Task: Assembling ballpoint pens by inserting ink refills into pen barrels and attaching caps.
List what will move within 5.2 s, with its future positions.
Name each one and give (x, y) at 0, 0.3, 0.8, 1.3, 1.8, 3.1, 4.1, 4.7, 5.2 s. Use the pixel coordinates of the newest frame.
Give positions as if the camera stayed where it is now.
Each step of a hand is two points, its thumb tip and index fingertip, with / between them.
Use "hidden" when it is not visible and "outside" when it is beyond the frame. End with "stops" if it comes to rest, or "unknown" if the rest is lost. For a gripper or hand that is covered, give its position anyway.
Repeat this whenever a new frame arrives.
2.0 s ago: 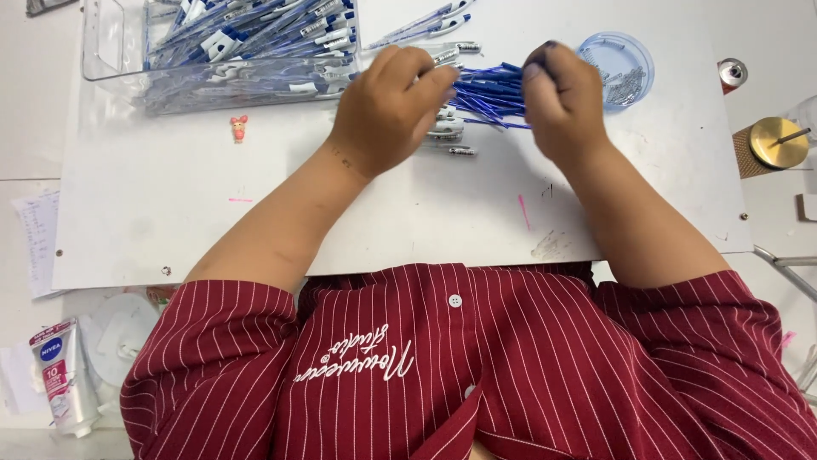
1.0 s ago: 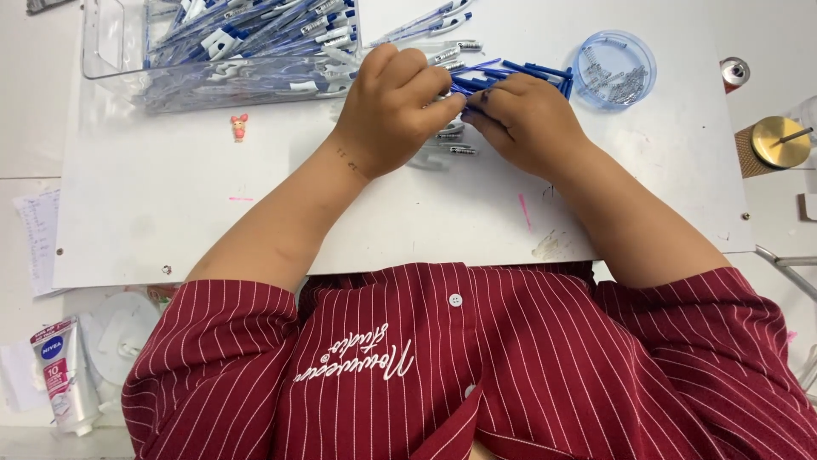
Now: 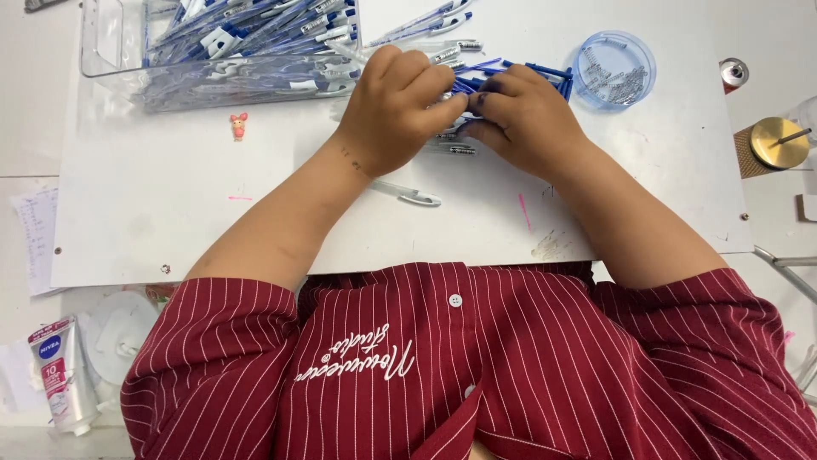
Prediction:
clear ballpoint pen: (355, 59) (358, 61) (363, 49) (374, 43) (386, 36) hidden hidden hidden hidden
left hand: (433, 77)/(455, 98) (450, 84)/(460, 101) (459, 86)/(472, 96) (456, 79)/(464, 88) (456, 82)/(462, 95) (454, 115)/(430, 94) (344, 7)/(296, 70) (341, 11)/(288, 42) (456, 81)/(429, 49)
right hand: (466, 126)/(469, 105) (465, 120)/(470, 105) (460, 113)/(465, 103) (463, 110)/(461, 99) (462, 110)/(462, 103) (583, 55)/(596, 79) (601, 51)/(620, 54) (571, 30)/outside (473, 106)/(470, 68)

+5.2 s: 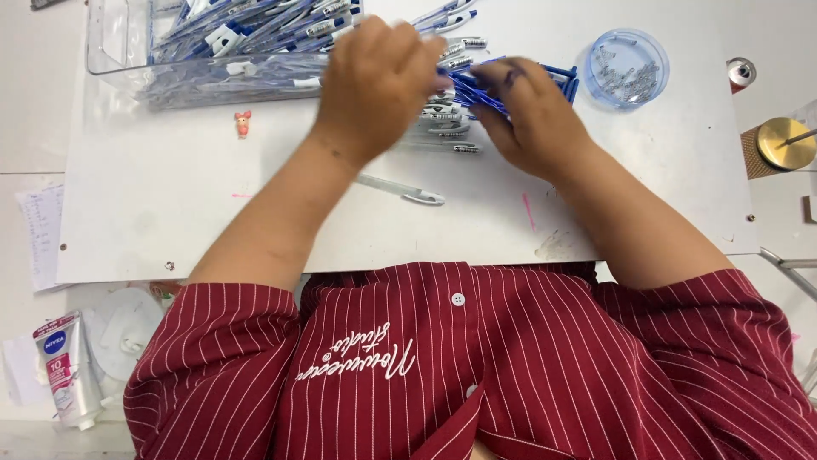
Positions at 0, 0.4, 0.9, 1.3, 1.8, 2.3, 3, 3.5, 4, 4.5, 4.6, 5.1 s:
bunch of blue and white pens: (389, 70) (416, 93) (416, 103) (393, 76) (393, 74) (400, 88) (401, 85) (396, 115) (372, 147) stops
left hand: (461, 81)/(433, 48) (446, 89)/(482, 68) (455, 96)/(479, 90) (408, 70)/(450, 70) (430, 62)/(453, 82) (423, 81)/(468, 90) (428, 82)/(458, 88) (444, 120)/(429, 110) (436, 82)/(400, 59) (347, 12)/(299, 73) (346, 12)/(299, 76) (353, 1)/outside
right hand: (477, 105)/(474, 68) (479, 109)/(479, 98) (484, 112)/(494, 131) (545, 67)/(536, 75) (484, 107)/(491, 69) (481, 101)/(480, 90) (477, 113)/(482, 82) (533, 63)/(535, 73) (599, 72)/(618, 86) (572, 54)/(591, 78) (571, 53)/(591, 79) (539, 56)/(564, 37)

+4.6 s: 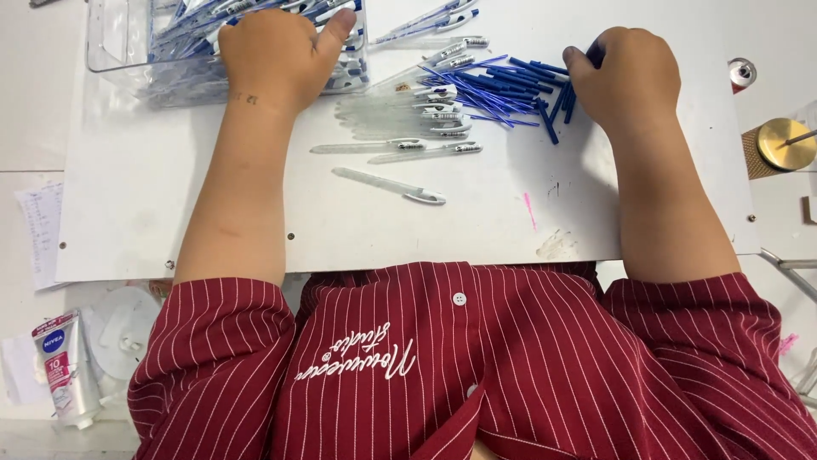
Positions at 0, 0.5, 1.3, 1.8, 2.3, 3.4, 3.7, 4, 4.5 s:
bunch of blue and white pens: hidden hidden (436, 100) (416, 99) (384, 68) (410, 84) (410, 81) (410, 81) (408, 74)
left hand: (347, 10)/(300, 75) outside (459, 102)/(443, 100) (436, 97)/(489, 86) (396, 74)/(446, 69) (456, 83)/(487, 101) (445, 77)/(480, 94) (442, 79)/(476, 98) (444, 76)/(469, 100)
right hand: (573, 52)/(592, 78) (541, 55)/(566, 36) (494, 104)/(497, 103) (518, 97)/(508, 118) (528, 87)/(525, 82) (477, 107)/(482, 103) (480, 104)/(482, 93) (477, 108)/(480, 97) (471, 115)/(476, 97)

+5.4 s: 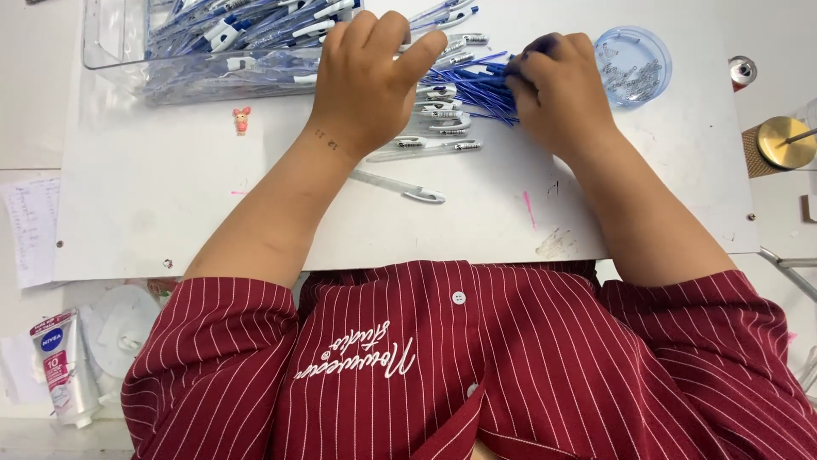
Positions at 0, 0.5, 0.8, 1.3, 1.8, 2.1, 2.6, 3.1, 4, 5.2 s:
bunch of blue and white pens: (383, 54) (400, 62) (400, 58) (400, 55) (395, 71) (396, 113) hidden hidden hidden hidden
left hand: (387, 63)/(434, 43) (423, 70)/(454, 98) (431, 72)/(455, 103) (459, 77)/(464, 104) (430, 78)/(460, 86) (433, 114)/(427, 124) (395, 48)/(384, 55) outside/(332, 7) outside/(317, 22) (349, 10)/(291, 63)
right hand: (511, 78)/(506, 70) (475, 107)/(480, 89) (473, 108)/(478, 94) (470, 110)/(473, 99) (497, 89)/(496, 77) (586, 75)/(597, 94) (584, 78)/(595, 92) (583, 80)/(590, 90) (626, 70)/(637, 74) (572, 40)/(584, 57)

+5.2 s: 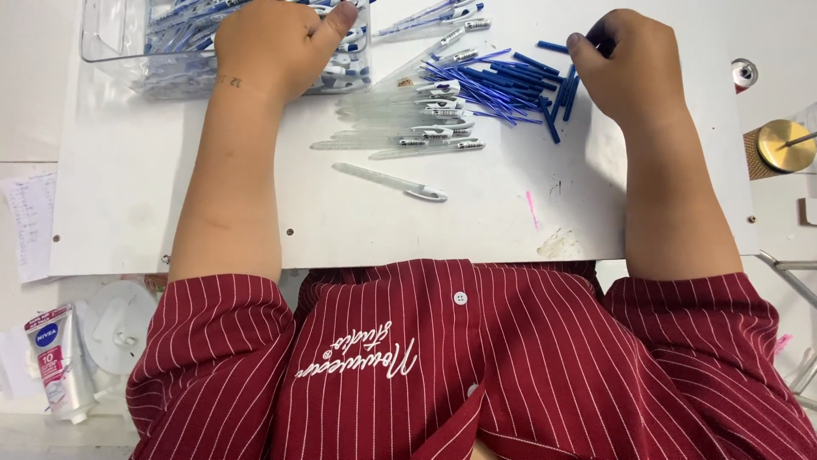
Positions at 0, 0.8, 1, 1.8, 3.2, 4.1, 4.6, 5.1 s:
left hand: (354, 3)/(293, 56) (465, 114)/(421, 77) (477, 108)/(439, 97) (464, 119)/(463, 107) (416, 62)/(455, 58) (388, 37)/(425, 38) (433, 65)/(442, 90) (458, 77)/(460, 106)
right hand: (578, 38)/(589, 55) (486, 100)/(489, 71) (489, 104)/(486, 94) (479, 118)/(496, 118) (548, 80)/(551, 74) (531, 68)/(531, 63) (481, 118)/(487, 80) (474, 110)/(482, 103)

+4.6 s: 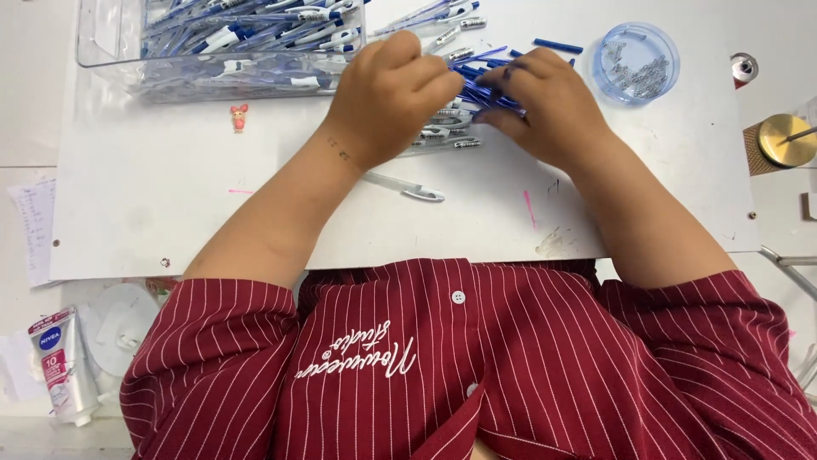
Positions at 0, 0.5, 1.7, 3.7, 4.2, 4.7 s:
left hand: (428, 65)/(437, 90) (453, 76)/(455, 106) (450, 122)/(438, 88) unknown
right hand: (478, 117)/(483, 79) (471, 109)/(478, 102) (506, 107)/(504, 93) (531, 211)/(559, 200) (532, 199)/(564, 189) (536, 118)/(560, 130)

